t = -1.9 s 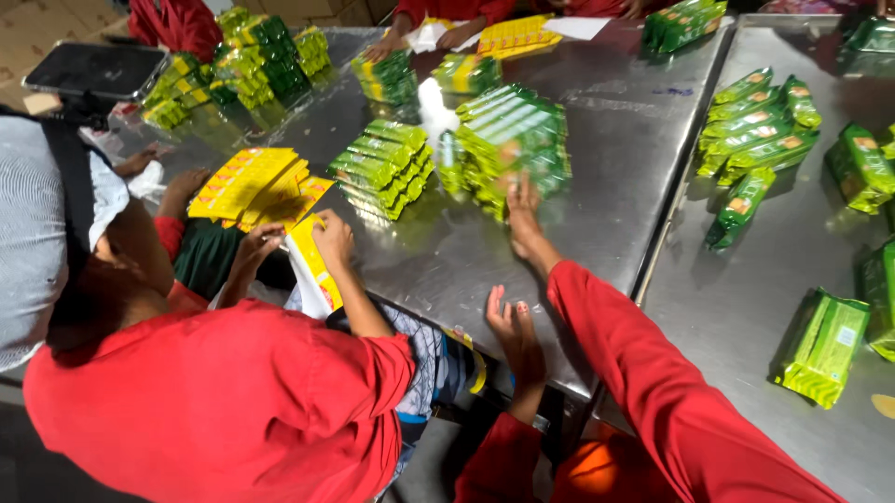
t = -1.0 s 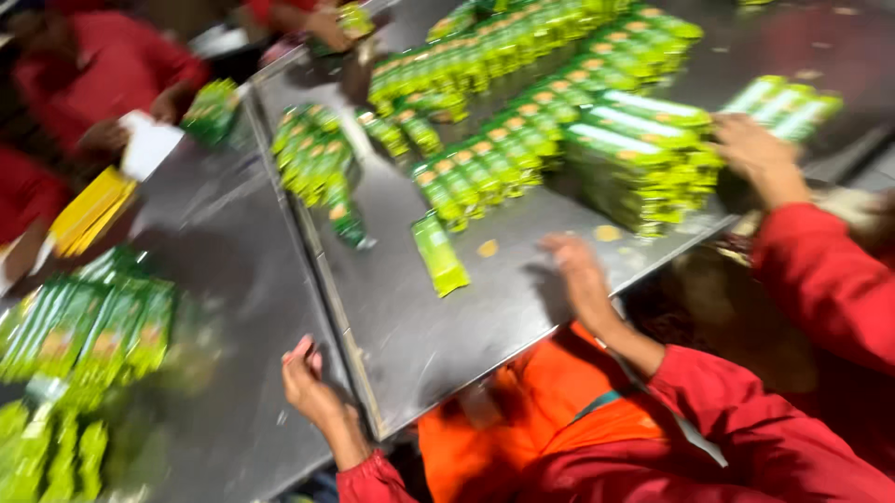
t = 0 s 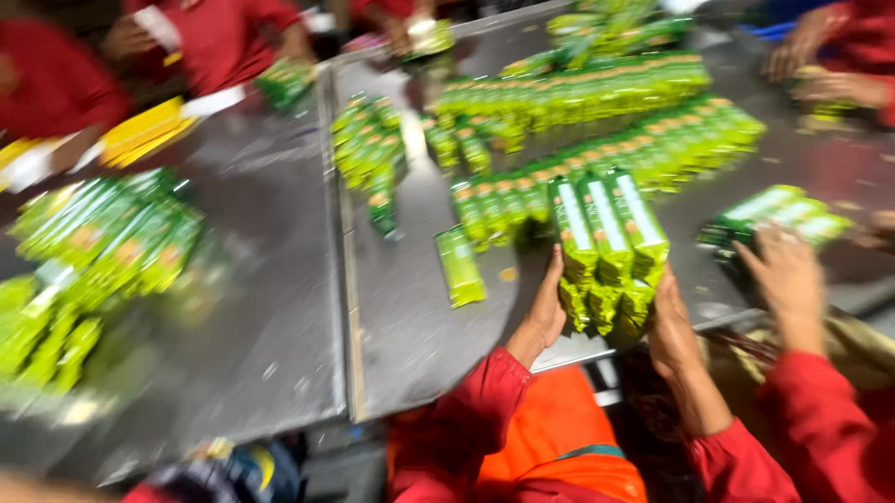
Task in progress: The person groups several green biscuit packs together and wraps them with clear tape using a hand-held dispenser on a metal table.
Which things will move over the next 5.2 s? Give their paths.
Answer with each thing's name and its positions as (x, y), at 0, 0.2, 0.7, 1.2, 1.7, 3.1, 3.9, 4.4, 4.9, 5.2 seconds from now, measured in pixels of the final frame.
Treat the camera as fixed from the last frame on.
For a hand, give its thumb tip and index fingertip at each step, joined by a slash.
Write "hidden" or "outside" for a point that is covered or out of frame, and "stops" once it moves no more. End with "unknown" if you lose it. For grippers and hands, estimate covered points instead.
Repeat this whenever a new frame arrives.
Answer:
stack of green biscuit packs: (608, 245) (494, 270) (235, 269) (197, 236) stops
bundle of green biscuit packs: hidden hidden hidden hidden hidden (462, 318) (485, 348) (482, 346) (473, 353) (485, 350)
roll of clear tape: hidden (469, 421) (469, 421) (469, 421) (469, 421) (469, 421) (471, 424) (490, 463) (500, 463) (503, 455)
left hand: (558, 251)/(581, 242) (445, 272)/(469, 256) (225, 356)/(204, 353) (282, 358)/(277, 346) (438, 295)/(428, 280) (473, 347)/(475, 282) (475, 438)/(473, 419) (489, 465)/(489, 423) (498, 457)/(479, 416) (500, 463)/(510, 452)
right hand: (670, 277)/(650, 249) (553, 290)/(544, 261) (280, 293)/(298, 268) (293, 335)/(291, 330) (473, 301)/(491, 294) (539, 265)/(540, 256) (498, 338)/(479, 312) (493, 334)/(478, 305) (493, 401)/(490, 397) (483, 314)/(486, 309)

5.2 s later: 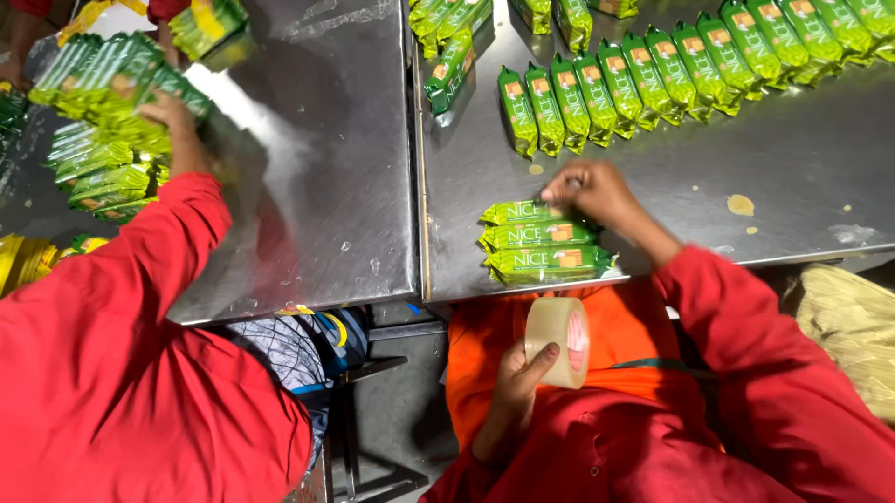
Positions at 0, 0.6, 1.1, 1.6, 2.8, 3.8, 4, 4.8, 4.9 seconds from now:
bundle of green biscuit packs: (545, 242) (534, 247) (518, 248) (518, 239) (512, 238) (474, 236) (355, 195) (213, 165) (213, 165)
roll of clear tape: (558, 342) (531, 306) (504, 173) (495, 161) (522, 324) (523, 314) stops
bundle of green biscuit packs: hidden (517, 126) (517, 126) (517, 126) (517, 126) (517, 126) (517, 126) (466, 160) (464, 188)
small cutter blade: hidden hidden hidden hidden hidden (568, 252) (577, 248) (587, 218) (595, 219)
left hand: (555, 350)/(565, 340) (534, 307)/(534, 281) (508, 155)/(499, 155) (499, 157)/(504, 160) (510, 314)/(503, 308) (485, 277)/(456, 218) (389, 225)/(343, 198) (503, 167)/(469, 125) (500, 205)/(483, 154)
right hand: (545, 204)/(548, 199) (552, 201)/(543, 207) (594, 255)/(577, 267) (535, 225)/(531, 201) (525, 299)/(513, 289) (577, 252)/(572, 247) (594, 244)/(580, 241) (611, 221)/(597, 212) (614, 215)/(600, 207)

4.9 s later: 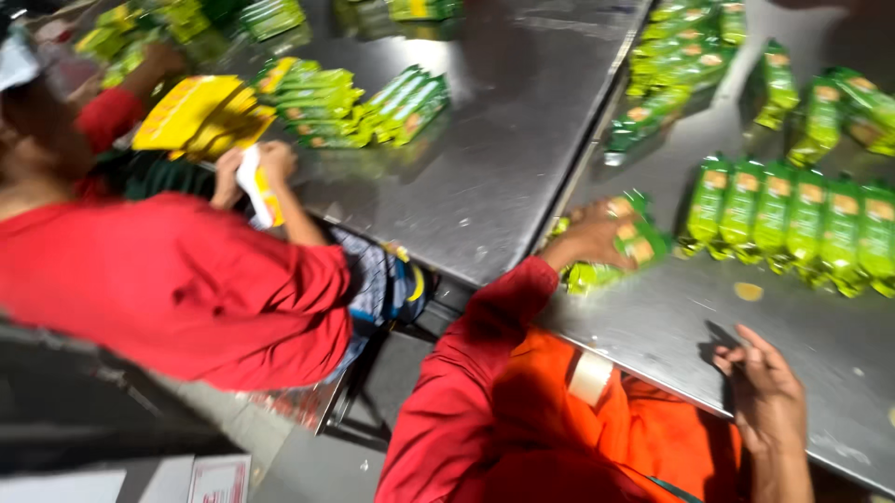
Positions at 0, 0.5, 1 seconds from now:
bundle of green biscuit packs: (611, 243) (636, 312) (634, 306)
small cutter blade: (723, 342) (727, 369) hidden
left hand: (629, 274)/(640, 219) (623, 353)/(655, 319) (590, 395)/(595, 389)
right hand: (748, 351)/(736, 334) (760, 363)/(753, 353) (680, 297)/(693, 278)

